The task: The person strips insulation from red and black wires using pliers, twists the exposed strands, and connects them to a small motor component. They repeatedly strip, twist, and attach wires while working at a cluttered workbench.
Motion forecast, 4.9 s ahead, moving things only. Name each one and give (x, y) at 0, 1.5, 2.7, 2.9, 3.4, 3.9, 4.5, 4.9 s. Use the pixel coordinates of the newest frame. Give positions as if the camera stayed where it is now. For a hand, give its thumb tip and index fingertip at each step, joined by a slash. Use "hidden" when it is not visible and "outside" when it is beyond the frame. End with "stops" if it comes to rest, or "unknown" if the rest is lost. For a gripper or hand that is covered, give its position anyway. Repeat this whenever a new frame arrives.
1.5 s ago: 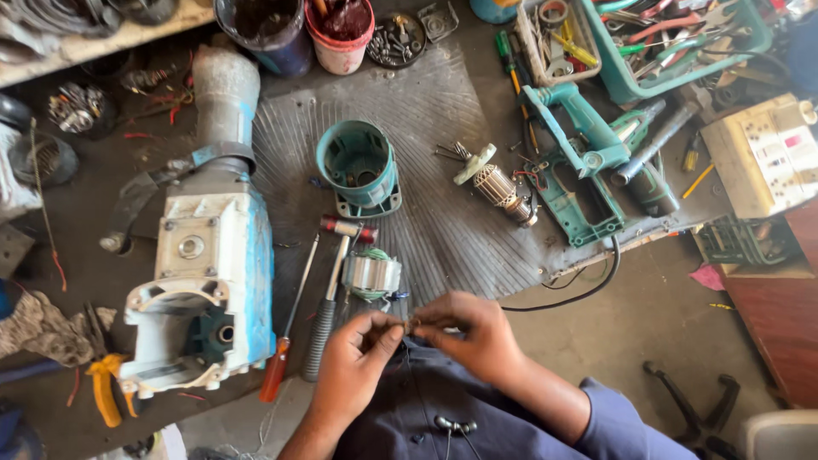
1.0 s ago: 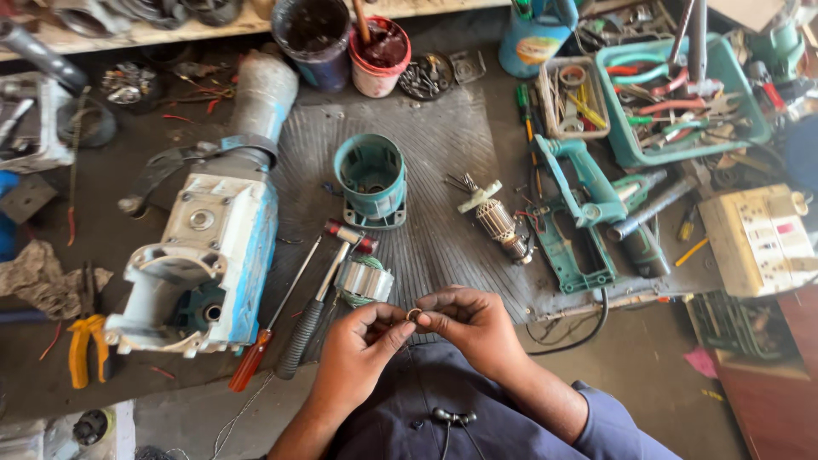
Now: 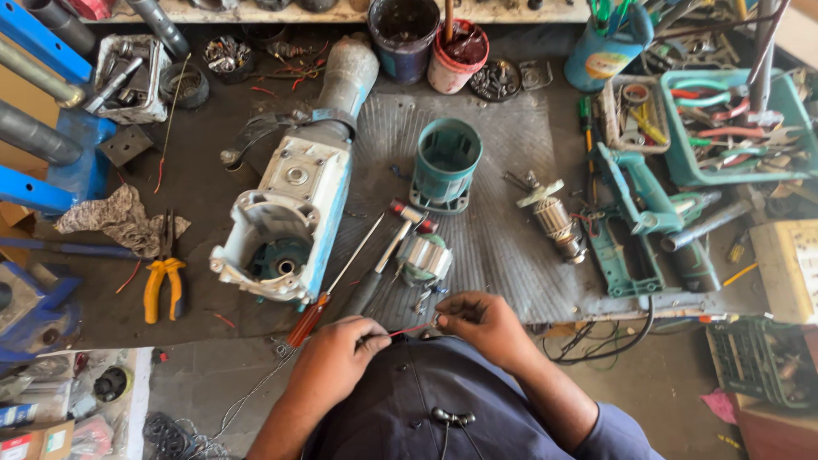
yellow-handled pliers: (165, 270) (165, 270) (249, 388) (246, 387) (250, 377) (260, 383) (187, 349) (147, 271)
red wire with ring terminal: (412, 328) (348, 372) (241, 386) (246, 382) (259, 386) (264, 385) (222, 340) (233, 328)
left hand: (387, 341)/(380, 338) (203, 296)/(158, 282) (264, 400)/(259, 365) (260, 399)/(260, 367) (262, 394)/(258, 361) (269, 401)/(267, 370) (208, 349)/(193, 328) (171, 270)/(162, 247)
right hand: (443, 320)/(438, 310) (364, 400)/(366, 397) (242, 400)/(253, 391) (250, 396)/(258, 385) (271, 387)/(270, 394) (270, 393)/(267, 390) (230, 352)/(235, 348) (241, 337)/(239, 342)

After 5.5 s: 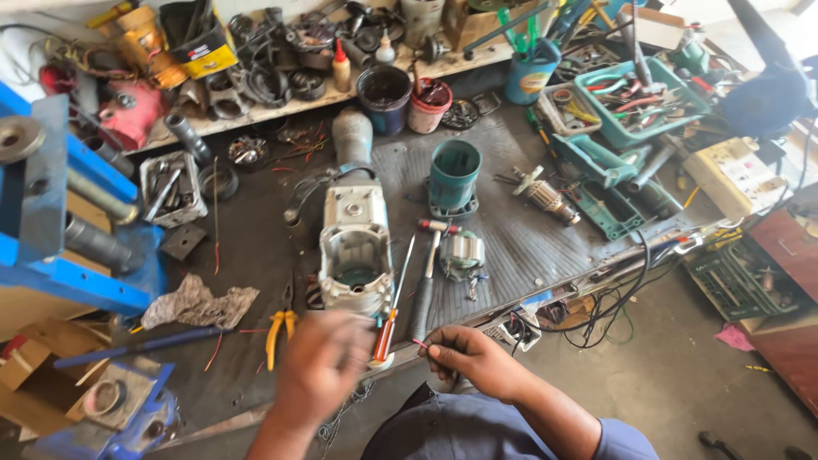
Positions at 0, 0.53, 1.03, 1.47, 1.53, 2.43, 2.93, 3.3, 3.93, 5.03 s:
red wire with ring terminal: (422, 345) (476, 279) (569, 242) (574, 234) (575, 230) (567, 232) (553, 230) (547, 237) stops
cigarette lighter: hidden hidden hidden hidden outside (528, 215) (534, 232) (532, 239) (525, 248) (539, 236)
left hand: (358, 329)/(355, 320) (456, 231)/(454, 226) unknown
right hand: (430, 349)/(426, 358) (485, 283)/(479, 289) (575, 249)/(566, 250) (583, 239)/(576, 245) (582, 234)/(575, 240) (578, 240)/(566, 244) (564, 236)/(555, 246) (557, 241)/(548, 251) stops

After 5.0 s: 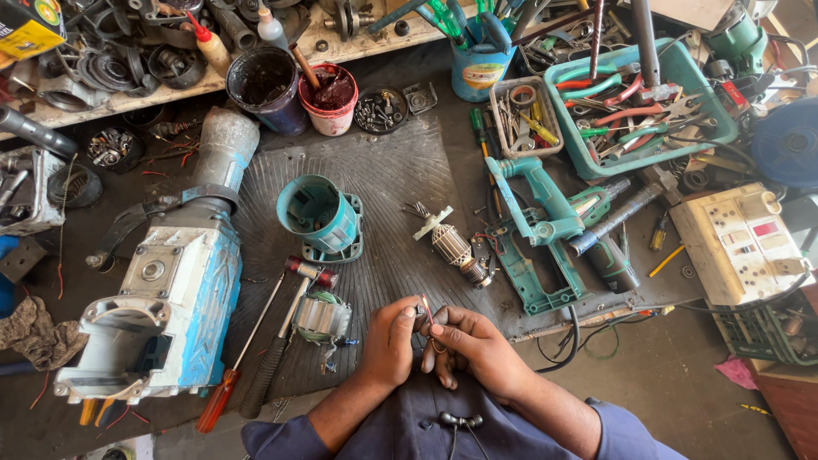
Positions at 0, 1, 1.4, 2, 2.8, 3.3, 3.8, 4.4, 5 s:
cigarette lighter: (419, 313) (417, 314) (416, 313) (417, 314) (418, 317) (418, 317) (416, 317) (416, 314) outside
left hand: (410, 309)/(422, 320) (408, 309)/(417, 325) (406, 309)/(410, 328) (406, 311)/(412, 329) (409, 315)/(419, 322) (407, 317)/(418, 316) (406, 317)/(414, 320) (406, 316)/(413, 326) outside
right hand: (438, 323)/(429, 336) (437, 326)/(428, 338) (437, 328)/(430, 340) (439, 327)/(429, 342) (443, 326)/(431, 345) (440, 326)/(430, 344) (441, 325)/(431, 343) (439, 323)/(430, 343) (449, 311)/(438, 327)

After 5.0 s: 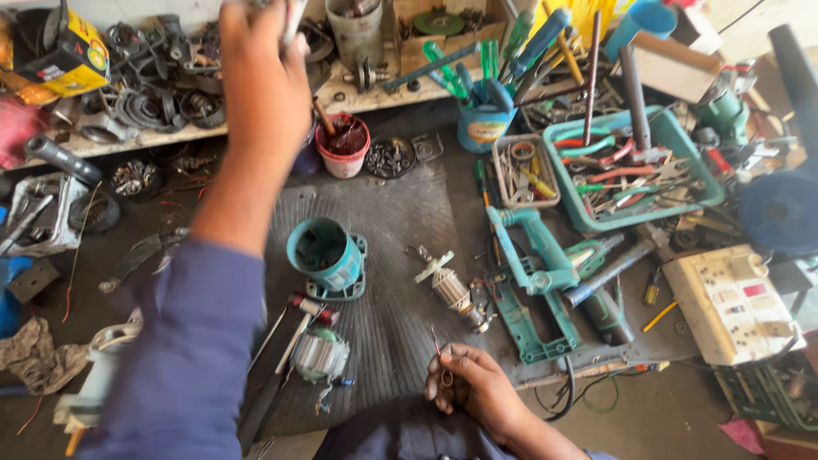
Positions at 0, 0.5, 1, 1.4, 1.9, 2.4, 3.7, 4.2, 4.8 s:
red wire with ring terminal: (440, 353) (455, 336) (430, 349) (371, 375) outside outside outside outside outside
dirty patterned rag: (41, 358) (41, 358) (41, 358) (41, 358) outside outside (154, 444) (43, 453) (66, 414)
right hand: (448, 356)/(437, 371) (462, 337)/(451, 348) (439, 352)/(430, 364) (380, 379)/(374, 391) outside outside outside outside outside

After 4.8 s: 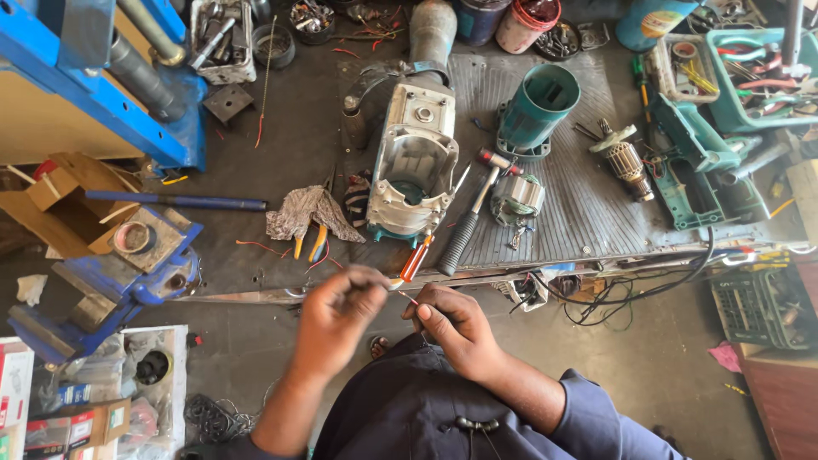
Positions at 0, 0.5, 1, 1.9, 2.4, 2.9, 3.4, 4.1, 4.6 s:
red wire with ring terminal: (410, 300) (409, 308) (415, 316) (430, 346) (429, 347) (426, 347) (470, 381) (475, 331) (504, 312)
left hand: (379, 290)/(385, 285) (399, 313)/(396, 280) (408, 324)/(411, 305) (428, 342)/(423, 330) (427, 344)/(420, 333) (422, 341)/(418, 330) (242, 266)/(246, 254) (467, 339)/(465, 324) (497, 309)/(496, 307)
right hand: (421, 309)/(412, 321) (419, 324)/(422, 311) (425, 334)/(429, 322) (437, 356)/(453, 358) (436, 358)/(452, 359) (436, 360)/(454, 359) (483, 392)/(490, 394) (480, 348)/(480, 334) (510, 324)/(507, 320)

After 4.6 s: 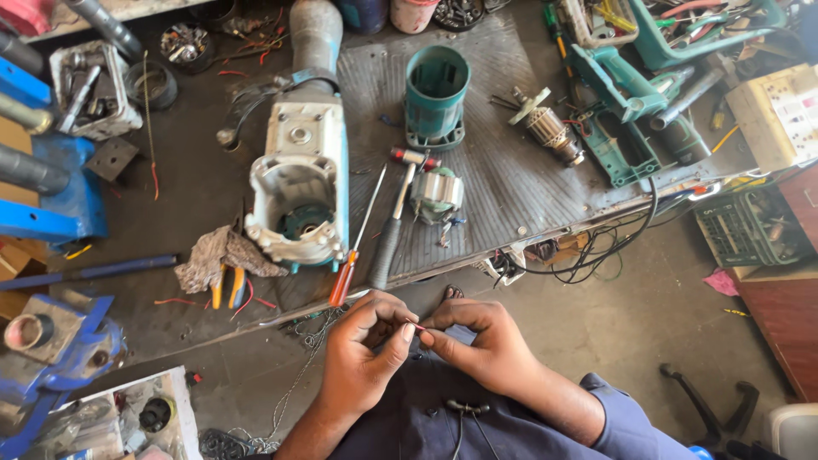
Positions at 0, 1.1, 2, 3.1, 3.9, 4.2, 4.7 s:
red wire with ring terminal: (419, 328) (510, 244) (512, 246) (532, 237) (535, 241) (535, 249) (540, 236)
left hand: (409, 328)/(410, 325) (497, 244)/(497, 246) (509, 236)/(500, 244) (535, 238)/(524, 226) (533, 242)/(525, 233) (535, 255)/(522, 242) (539, 256)/(532, 239)
right hand: (426, 340)/(426, 334) (523, 251)/(519, 247) (523, 254)/(527, 272) (540, 245)/(538, 259) (540, 249)/(534, 253) (542, 258)/(539, 262) (550, 244)/(539, 229)

